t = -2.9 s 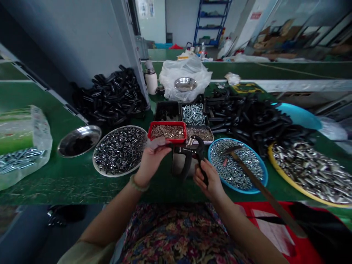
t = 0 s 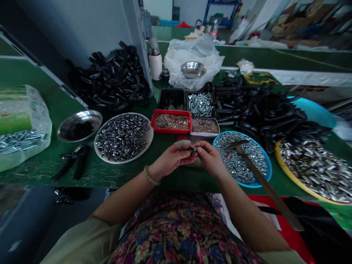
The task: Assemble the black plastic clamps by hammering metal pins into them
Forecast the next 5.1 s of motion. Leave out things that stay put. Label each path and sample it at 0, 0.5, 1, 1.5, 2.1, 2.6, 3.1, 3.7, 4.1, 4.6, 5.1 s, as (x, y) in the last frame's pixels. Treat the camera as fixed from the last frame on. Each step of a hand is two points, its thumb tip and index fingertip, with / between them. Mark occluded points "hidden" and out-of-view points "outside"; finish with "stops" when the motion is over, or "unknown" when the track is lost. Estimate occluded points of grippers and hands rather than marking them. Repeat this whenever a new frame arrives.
black plastic clamp with short lever: hidden hidden hidden hidden hidden hidden hidden hidden (141, 84) (194, 143) (204, 161)
silver bolt with black knob: (193, 151) (184, 157) (188, 161) (246, 171) (232, 168) (215, 164) (218, 158) (214, 156) (215, 153) (206, 155) (213, 170)
left hand: (192, 152)/(193, 146) (160, 140)/(162, 136) (162, 136)/(161, 135) (231, 157)/(232, 156) (227, 156)/(226, 152) (210, 156)/(212, 154) (201, 151)/(206, 157) (162, 107)/(166, 104) (149, 90)/(149, 92) (204, 144)/(197, 138) (210, 170)/(209, 155)
right hand: (195, 148)/(195, 145) (186, 156)/(183, 155) (193, 172)/(186, 168) (248, 176)/(244, 166) (234, 172)/(228, 165) (217, 168)/(212, 164) (221, 166)/(217, 156) (219, 161)/(217, 156) (219, 159)/(217, 154) (211, 162)/(202, 155) (216, 173)/(215, 163)

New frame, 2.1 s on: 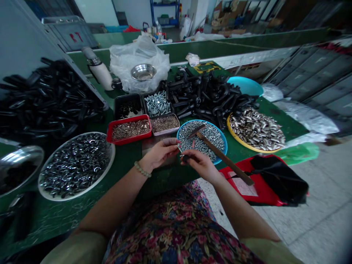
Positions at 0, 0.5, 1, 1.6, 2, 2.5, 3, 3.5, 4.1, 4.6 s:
black plastic clamp with short lever: hidden hidden hidden hidden (76, 101) (143, 147) (156, 160) (154, 161) (153, 149) (155, 151)
silver bolt with black knob: (185, 156) (168, 159) (167, 153) (167, 152) (166, 149) (158, 153) (165, 166) (161, 164) hidden hidden
left hand: (179, 147)/(179, 143) (159, 154)/(162, 151) (150, 152)/(155, 156) (105, 119)/(111, 115) (90, 105)/(91, 107) (151, 144)/(147, 140) (162, 167)/(161, 152) (163, 170)/(157, 146) (155, 158)/(160, 148) (156, 158)/(154, 145)
right hand: (188, 160)/(182, 155) (169, 162)/(166, 160) (168, 160)/(167, 151) (170, 155)/(170, 150) (170, 153)/(168, 149) (164, 159)/(153, 155) (166, 168)/(167, 159) (161, 167)/(168, 161) (136, 124)/(137, 126) (159, 141)/(160, 142)

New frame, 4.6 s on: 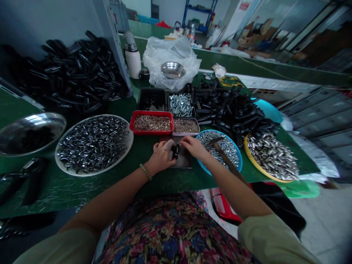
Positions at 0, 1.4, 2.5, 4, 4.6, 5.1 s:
wooden-handled hammer: (228, 162) (196, 149) (247, 164) stops
black plastic clamp with short lever: (174, 151) (177, 151) (178, 143) (181, 151) (176, 146) (178, 157)
long black plastic handle: hidden hidden hidden hidden (243, 117) (206, 171)
metal coil spring: hidden hidden (251, 138) hidden (173, 137) (180, 144)
left hand: (174, 158)/(175, 145) (174, 158)/(176, 145) (187, 143)/(180, 132) (191, 152)/(190, 147) (181, 139)/(179, 141) (186, 149)/(186, 143)
right hand: (181, 142)/(180, 143) (196, 150)/(193, 144) (253, 142)/(254, 139) (184, 142)/(186, 143) (237, 118)/(235, 111) (204, 139)/(198, 150)

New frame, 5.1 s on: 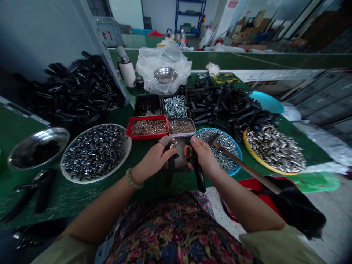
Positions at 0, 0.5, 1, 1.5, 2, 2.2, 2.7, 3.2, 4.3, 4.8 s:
wooden-handled hammer: (235, 159) (235, 159) (235, 159) (235, 159) (235, 159) (235, 159) (235, 159) (235, 159) (185, 154) (228, 157)
black plastic clamp with short lever: (171, 158) (169, 160) (176, 161) (170, 150) (170, 155) (170, 155) (170, 155) (171, 155) stops
long black plastic handle: (197, 169) (199, 176) (192, 178) (176, 161) (164, 149) stops
metal coil spring: (173, 144) (174, 149) (176, 149) (176, 151) (176, 152) (176, 152) (176, 152) (175, 152) (175, 151) (177, 149)
left hand: (176, 148)/(177, 144) (177, 154)/(176, 152) (179, 153)/(181, 149) (167, 161)/(174, 153) (152, 124)/(150, 126) (152, 122)/(153, 122) (166, 141)/(167, 134) (165, 149)/(170, 141) (165, 159)/(166, 146) (167, 156)/(172, 150)
right hand: (191, 137)/(188, 149) (183, 145)/(186, 156) (179, 143)/(182, 156) (161, 128)/(163, 130) (158, 124)/(157, 124) (174, 135)/(172, 136) (180, 145)/(181, 147) (177, 149)/(179, 150) (179, 151)/(177, 146) (215, 146)/(217, 140)

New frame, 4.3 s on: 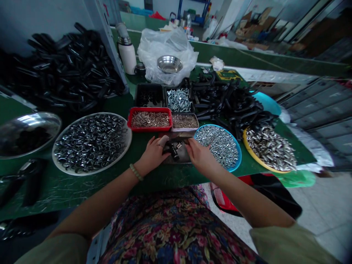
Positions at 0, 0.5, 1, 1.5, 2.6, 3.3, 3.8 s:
wooden-handled hammer: (195, 150) (233, 155) (235, 158) (235, 158) (235, 158) (230, 151) (203, 143)
long black plastic handle: (169, 143) (169, 143) (169, 143) (169, 143) (180, 162) (183, 159) (182, 158)
left hand: (169, 154)/(170, 140) (172, 151)/(177, 145) (179, 131)/(175, 131) (183, 116)/(183, 118) (177, 145)/(175, 146) (175, 156)/(177, 151) (174, 156)/(176, 152)
right hand: (186, 147)/(182, 142) (219, 143)/(220, 137) (186, 121)/(186, 120) (185, 134)/(183, 135) (184, 143)/(182, 143) (224, 147)/(225, 143) (198, 148)/(193, 137)

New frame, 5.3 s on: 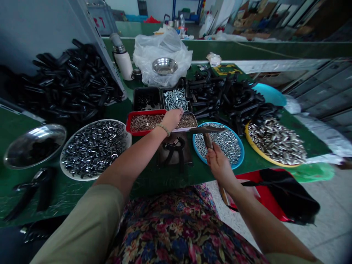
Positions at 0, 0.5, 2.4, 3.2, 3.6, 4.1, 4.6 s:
wooden-handled hammer: (211, 153) (210, 154) (228, 157) stops
black plastic clamp with short lever: (177, 149) (180, 147) (175, 150) (184, 149) (182, 145) (108, 149) hidden
long black plastic handle: (181, 159) (182, 157) (184, 158) (194, 161) (189, 153) (117, 163) hidden
metal coil spring: (176, 141) hidden (175, 142) (183, 137) (175, 139) hidden hidden
left hand: (180, 116)/(180, 116) (179, 145)/(177, 147) (51, 130)/(49, 140) (165, 150)/(163, 149) (165, 158)/(167, 147) (114, 157)/(113, 148) unknown
right hand: (209, 151)/(205, 143) (207, 153)/(203, 145) (182, 159)/(188, 159) (192, 154)/(194, 160) (186, 156)/(184, 147) (158, 136)/(154, 134) (177, 109)/(176, 110)

